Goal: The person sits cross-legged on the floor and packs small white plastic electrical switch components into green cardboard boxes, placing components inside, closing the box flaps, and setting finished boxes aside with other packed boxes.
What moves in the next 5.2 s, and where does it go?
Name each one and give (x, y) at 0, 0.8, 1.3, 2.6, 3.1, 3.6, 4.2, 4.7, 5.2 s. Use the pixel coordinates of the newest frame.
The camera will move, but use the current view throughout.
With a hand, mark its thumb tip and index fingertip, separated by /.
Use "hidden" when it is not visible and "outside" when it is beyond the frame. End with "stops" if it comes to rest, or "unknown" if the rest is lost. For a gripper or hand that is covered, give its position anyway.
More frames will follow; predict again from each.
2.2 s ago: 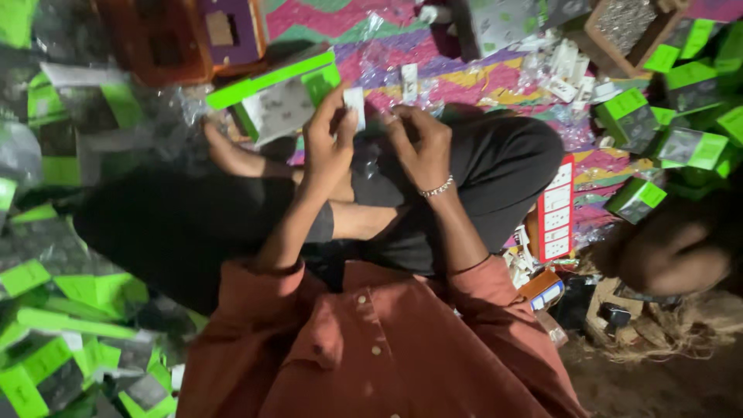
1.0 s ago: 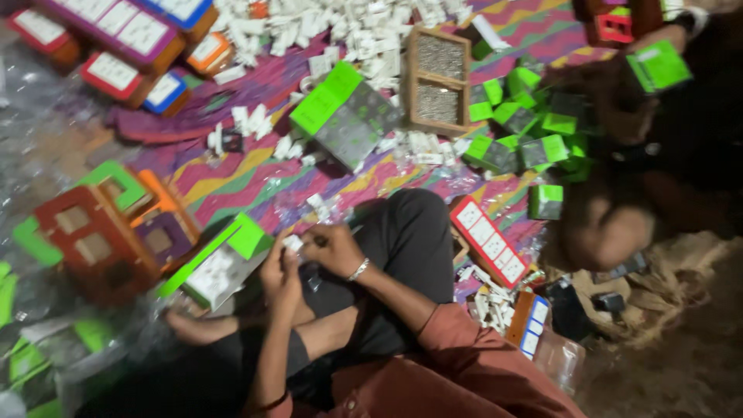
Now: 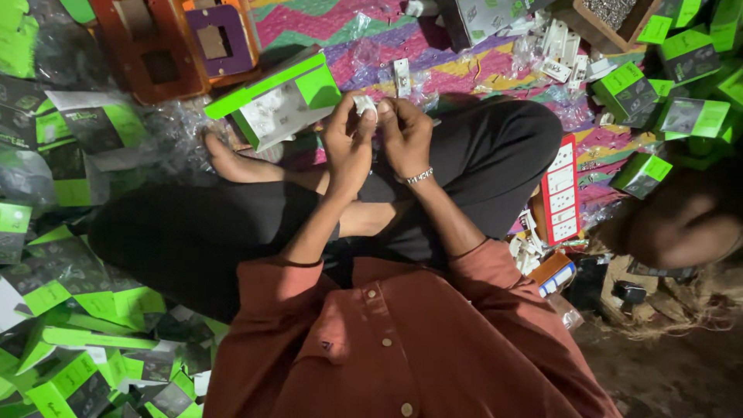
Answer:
small white switch: (365, 106) (360, 110) (377, 112) (358, 103) (376, 109) (371, 102) (382, 111) (377, 125) (365, 131)
clear plastic wrapper: (374, 107) (390, 97) (385, 111) (375, 110) (386, 111) (423, 110) (397, 111) hidden hidden
left hand: (376, 110)/(371, 99) (374, 115)/(365, 100) (370, 112)/(369, 102) (345, 99)/(352, 104) (362, 105)/(372, 97) (365, 102)/(373, 94) (388, 121)/(382, 105) (382, 129)/(384, 115) (367, 129)/(368, 115)
right hand: (384, 105)/(382, 105) (393, 103)/(394, 92) (392, 99)/(387, 110) (382, 123)/(390, 113) (377, 128)/(384, 117) (436, 109)/(434, 118) (381, 120)/(401, 90) (394, 126)/(403, 126) (384, 137)/(391, 139)

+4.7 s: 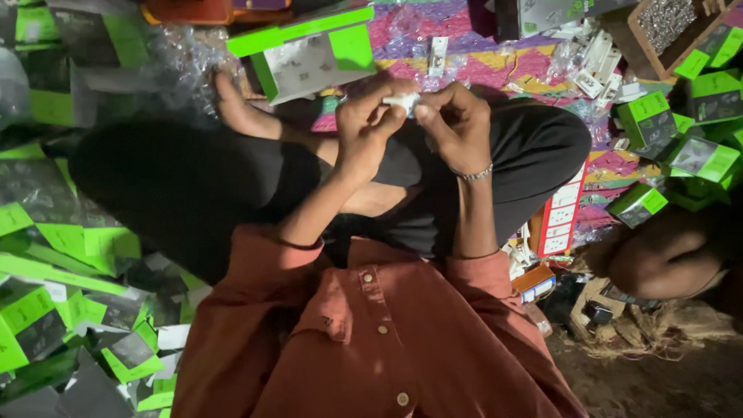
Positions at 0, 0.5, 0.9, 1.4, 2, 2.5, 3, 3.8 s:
small white switch: (402, 102) (389, 105) (332, 60) (391, 122) (460, 81) (411, 81) (386, 62) (393, 79)
left hand: (406, 108)/(410, 93) (393, 104)/(397, 90) (333, 70)/(327, 54) (393, 97)/(384, 109) (409, 96)/(406, 81) (397, 81)/(392, 65) (387, 78)/(385, 29) (383, 64)/(389, 32)
right hand: (419, 107)/(428, 110) (407, 116)/(413, 120) (421, 98)/(422, 103) (375, 143)/(390, 114) (445, 86)/(455, 61) (419, 87)/(426, 64) (390, 80)/(418, 35) (474, 64)/(502, 29)

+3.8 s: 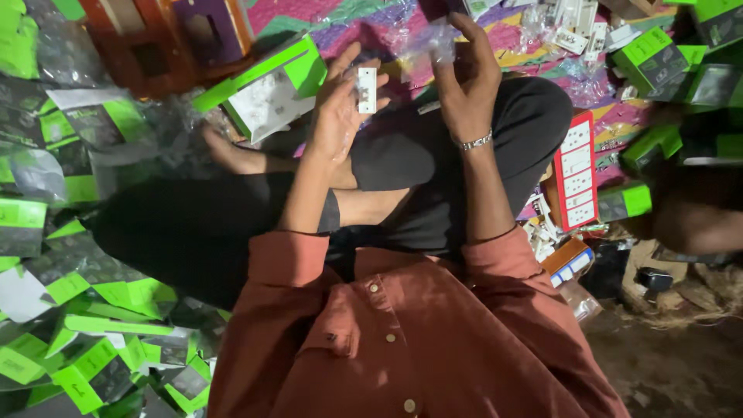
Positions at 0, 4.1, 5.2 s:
large green and grey carton: hidden (354, 72) (384, 32)
left hand: (351, 79)/(354, 46) (335, 94)/(335, 75) (407, 66)/(374, 22)
right hand: (439, 55)/(458, 14) outside outside/(444, 32)

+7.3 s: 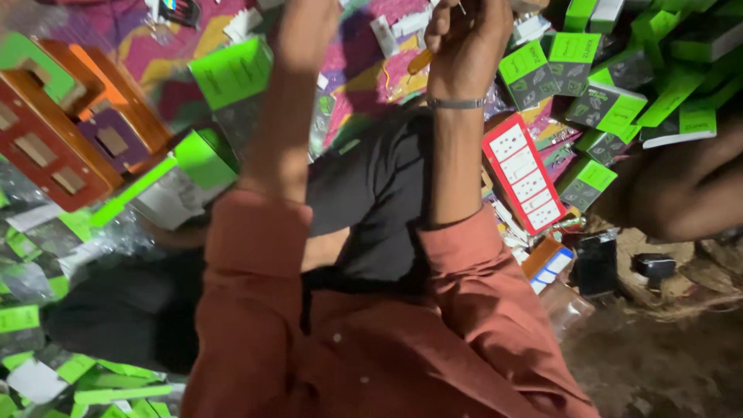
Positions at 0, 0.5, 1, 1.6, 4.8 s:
large green and grey carton: (246, 102) (246, 102) (246, 102) (246, 102) (259, 119)
left hand: outside (393, 30)/(393, 17) unknown
right hand: outside outside outside (335, 67)/(351, 44) (288, 30)/(301, 10)

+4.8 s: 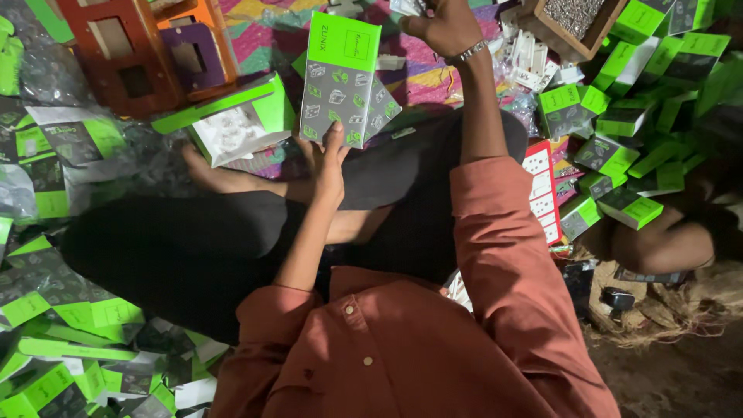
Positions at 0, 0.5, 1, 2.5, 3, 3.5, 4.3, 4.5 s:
large green and grey carton: (338, 81) (336, 81) (341, 79) (337, 74) (342, 97) (344, 100) (335, 98) (334, 99)
left hand: (337, 129)/(304, 114) (334, 128)/(298, 112) (340, 124)/(303, 113) (351, 100)/(314, 64) (347, 108)/(325, 84) (348, 109)/(327, 88) (364, 120)/(338, 101) (363, 115)/(331, 94)

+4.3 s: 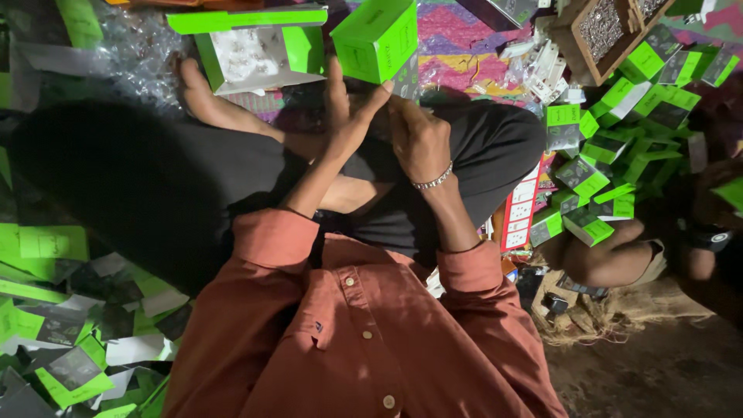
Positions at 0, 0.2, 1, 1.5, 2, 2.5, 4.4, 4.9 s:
large green and grey carton: (377, 52) (372, 54) (381, 60) (379, 54) (371, 52) (362, 51) (437, 13) hidden
left hand: (386, 87)/(359, 60) (385, 82)/(355, 50) (379, 106)/(352, 41) (382, 107)/(342, 41) (390, 104)/(333, 42) (369, 94)/(343, 43) outside unknown
right hand: (395, 111)/(391, 101) (399, 139)/(393, 125) (387, 123)/(421, 51) (399, 112)/(412, 46) (375, 107)/(405, 39) (470, 54)/(467, 41) (509, 25)/(496, 29) unknown

